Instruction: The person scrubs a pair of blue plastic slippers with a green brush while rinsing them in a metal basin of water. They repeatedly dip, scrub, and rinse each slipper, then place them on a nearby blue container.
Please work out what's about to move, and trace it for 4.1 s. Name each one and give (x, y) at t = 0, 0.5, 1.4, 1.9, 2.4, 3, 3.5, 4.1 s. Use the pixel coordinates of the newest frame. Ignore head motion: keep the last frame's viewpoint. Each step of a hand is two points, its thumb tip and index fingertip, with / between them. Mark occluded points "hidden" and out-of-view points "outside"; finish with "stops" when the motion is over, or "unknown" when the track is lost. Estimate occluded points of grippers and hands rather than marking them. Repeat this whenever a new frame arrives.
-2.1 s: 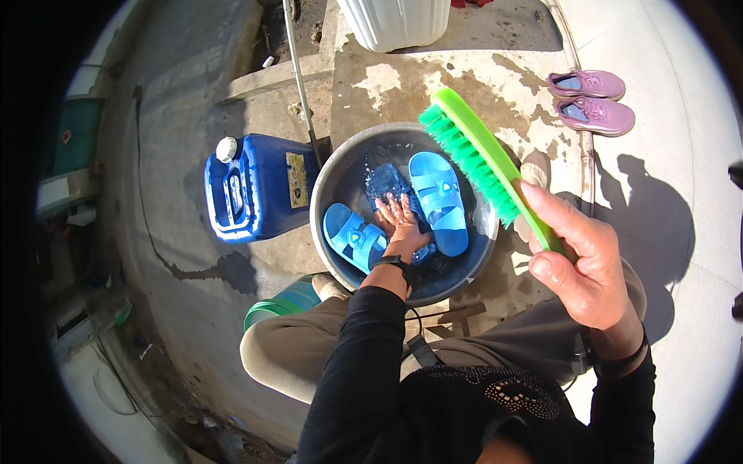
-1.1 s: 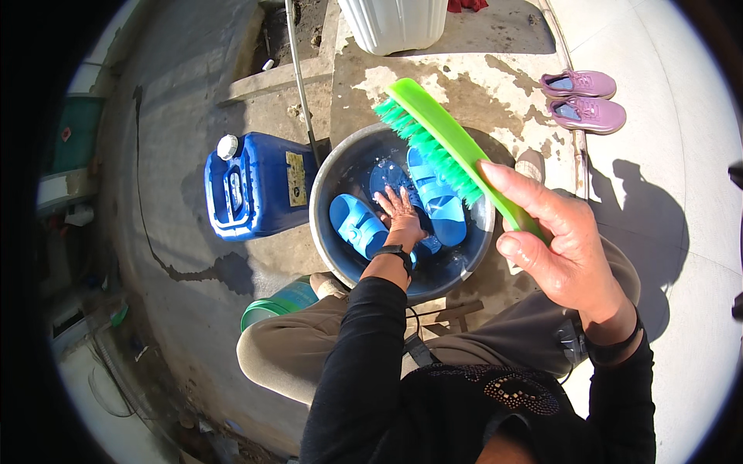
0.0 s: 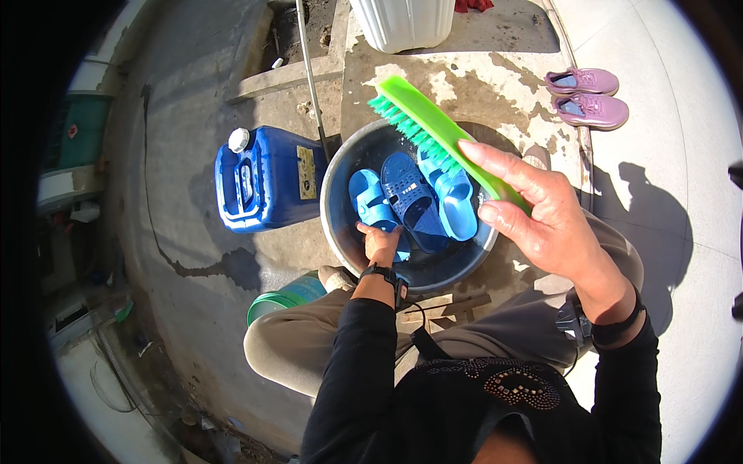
green scrub brush: (441, 137) (427, 137) (442, 126) (456, 130) (483, 131) (505, 132) (506, 131) (475, 132)
dark blue perforated slipper: (414, 202) (414, 202) (414, 202) (391, 207) (398, 205) (398, 205) (408, 214) (398, 205)
light blue two-strap slipper: (375, 209) (379, 223) (374, 212) (378, 220) stops
left hand: (400, 230)/(357, 224) (386, 227)/(380, 230) (407, 251)/(397, 259) (388, 216)/(371, 217) (456, 222)/(445, 185) (447, 223)/(429, 193) (403, 191)/(383, 176) (384, 205)/(378, 202)
right hand: (482, 209)/(462, 144) (472, 205)/(451, 145) (489, 209)/(471, 136) (491, 206)/(479, 135) (518, 217)/(512, 141) (547, 227)/(536, 150) (537, 223)/(533, 144) (503, 201)/(492, 135)

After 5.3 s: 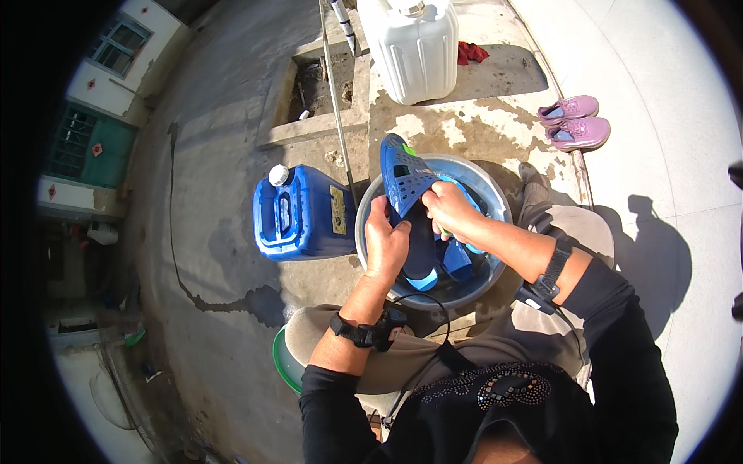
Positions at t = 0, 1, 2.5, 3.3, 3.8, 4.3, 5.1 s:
green scrub brush: (420, 168) (397, 234) (427, 165) (452, 129) (460, 121) (484, 103) (489, 126)
dark blue perforated slipper: (409, 200) (342, 189) (374, 194) (421, 205) (389, 211) (433, 226) (432, 220)
left hand: (404, 223)/(396, 199) (332, 192)/(333, 187) (374, 212)/(394, 198) (398, 221)/(392, 206) (373, 218)/(367, 211) (429, 248)/(408, 209) (455, 260)/(440, 231)
right hand: (424, 196)/(418, 203) (427, 270)/(407, 242) (470, 197)/(446, 168) (480, 159)/(465, 136) (488, 150)/(475, 127) (514, 143)/(501, 114) (524, 169)/(504, 134)

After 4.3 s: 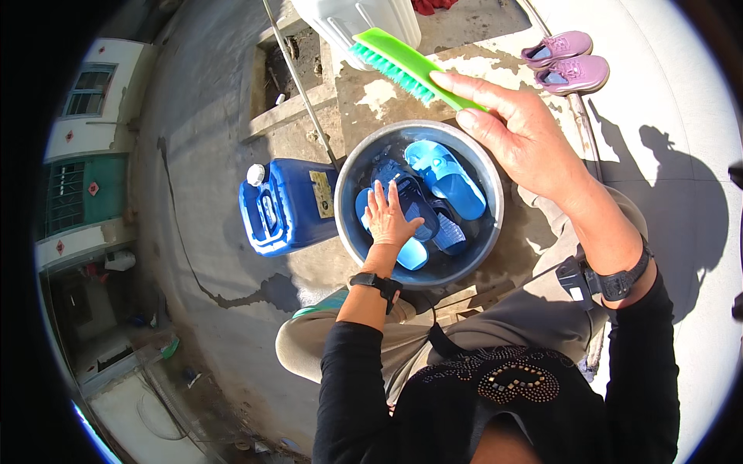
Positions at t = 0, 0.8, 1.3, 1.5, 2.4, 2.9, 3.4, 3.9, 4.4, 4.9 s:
green scrub brush: (411, 72) (416, 105) (393, 112) (395, 119) (369, 230) (365, 141) (363, 178) (356, 180) (371, 135) (368, 152)
light blue two-strap slipper: (392, 232) (392, 232) (386, 219) (387, 221) (322, 227) (332, 234) (347, 224) (341, 218) (353, 219) (333, 212)
left hand: (417, 221)/(387, 184) (449, 228)/(429, 199) (396, 228)/(369, 241) (401, 236)/(379, 244) (338, 220)/(372, 217) (352, 228)/(347, 217) (364, 228)/(340, 208) (355, 225)/(329, 207) (357, 232)/(346, 213) (339, 225)/(337, 210)
right hand: (461, 115)/(438, 79) (472, 154)/(440, 110) (445, 156)/(417, 117) (436, 160)/(410, 125) (421, 236)/(389, 218) (409, 169)/(389, 144) (403, 191)/(382, 174) (395, 200)/(374, 181) (415, 157)/(392, 137) (429, 180)/(398, 159)

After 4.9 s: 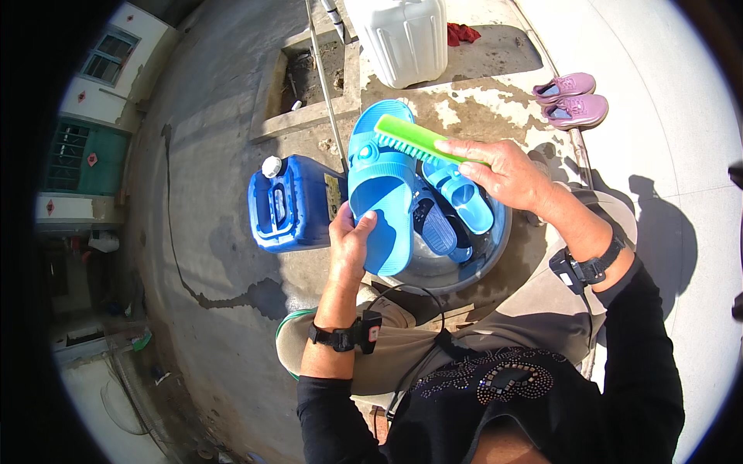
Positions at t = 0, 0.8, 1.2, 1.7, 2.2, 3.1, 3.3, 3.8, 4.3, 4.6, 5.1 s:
green scrub brush: (418, 140) (424, 133) (435, 128) (414, 175) (384, 225) (472, 91) (483, 91) (500, 103) (488, 107) (484, 103) (488, 100)
dark blue perforated slipper: (434, 223) (434, 223) (434, 223) (434, 223) (434, 223) (434, 223) (434, 223) (427, 195) (428, 201) (439, 198) (435, 195)
light blue two-strap slipper: (382, 186) (381, 197) (362, 192) (389, 187) (326, 178) (393, 228) (407, 209) stops
left hand: (369, 211)/(366, 200) (373, 208)/(390, 210) (365, 206)/(363, 201) (393, 218)/(369, 199) (326, 195)/(318, 193) (389, 247)/(365, 240) (411, 232)/(386, 200) (458, 251)/(436, 214) (454, 251)/(450, 226) (446, 224)/(441, 220) (404, 209)/(417, 204)
right hand: (467, 172)/(443, 150) (457, 165)/(439, 142) (465, 162)/(449, 141) (413, 188)/(412, 178) (419, 257)/(392, 227) (499, 133)/(483, 98) (511, 134)/(496, 97) (541, 155)/(520, 110) (531, 159)/(507, 113) (518, 150)/(498, 113) (520, 149)/(501, 111)

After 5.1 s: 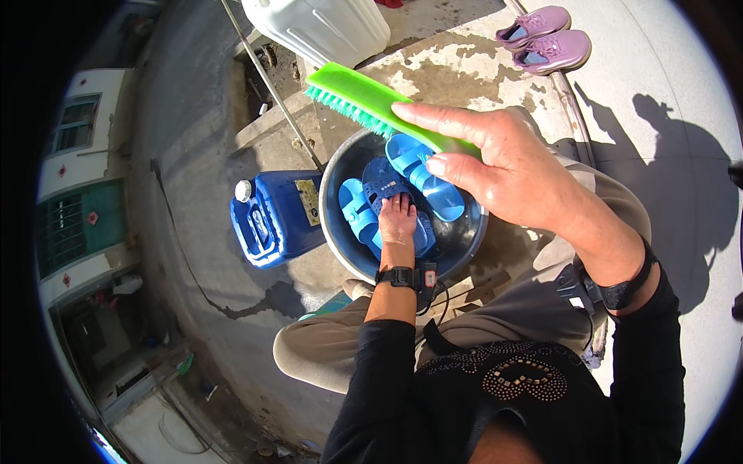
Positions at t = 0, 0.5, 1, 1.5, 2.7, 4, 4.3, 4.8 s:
green scrub brush: (378, 107) (356, 111) (341, 128) (332, 128) (344, 134) (391, 183) (331, 157) (380, 89)
dark blue perforated slipper: (392, 195) (346, 192) (255, 226) (263, 227) (257, 234) stops
dark blue perforated slipper: (413, 222) (413, 222) (413, 222) (413, 222) (393, 187) (259, 261) (271, 234) (350, 188)
left hand: (379, 199)/(394, 189) (324, 197)/(341, 181) (234, 231)/(240, 230) (258, 234)/(248, 236) (387, 185)/(398, 180) (253, 224)/(268, 204) (278, 215)/(289, 193) (357, 210)/(368, 205)
right hand: (438, 162)/(404, 113) (416, 155)/(375, 105) (405, 172)/(365, 130) (391, 168)/(355, 128) (410, 182)/(371, 136) (408, 202)/(393, 176) (366, 227)/(353, 147) (387, 149)/(389, 126)

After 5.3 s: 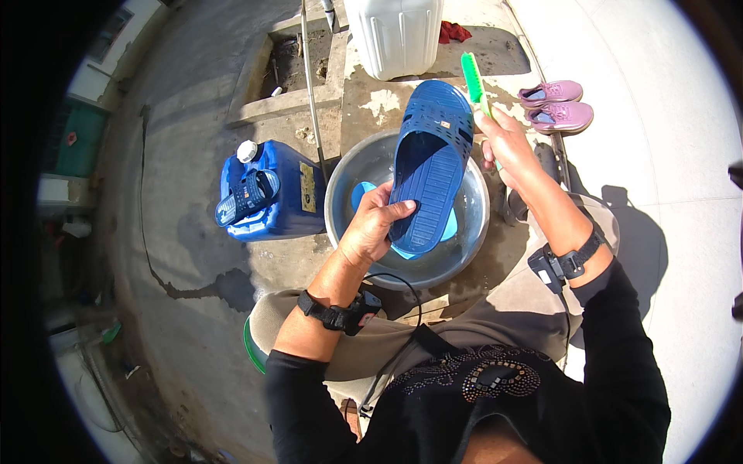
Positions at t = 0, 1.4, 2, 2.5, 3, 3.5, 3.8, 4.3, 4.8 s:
green scrub brush: (476, 88) (375, 175) (372, 195) (375, 212) (454, 109) (471, 121) (458, 126) (445, 103) (485, 67)
dark blue perforated slipper: (430, 165) (390, 105) (369, 119) (351, 131) (425, 186) (421, 198) (429, 198) (466, 187) (482, 165)
left hand: (413, 202)/(418, 183) (347, 168)/(342, 157) (320, 151)/(329, 163) (311, 158)/(318, 167) (400, 218)/(371, 205) (415, 244)/(388, 219) (417, 229)/(405, 233) (394, 222)/(392, 215) (398, 220)/(407, 195)
right hand: (478, 117)/(477, 107) (398, 212)/(390, 181) (393, 226)/(383, 196) (412, 240)/(392, 218) (480, 153)/(468, 122) (509, 169)/(490, 131) (496, 172)/(475, 136) (461, 159)/(459, 132) (476, 118)/(478, 103)

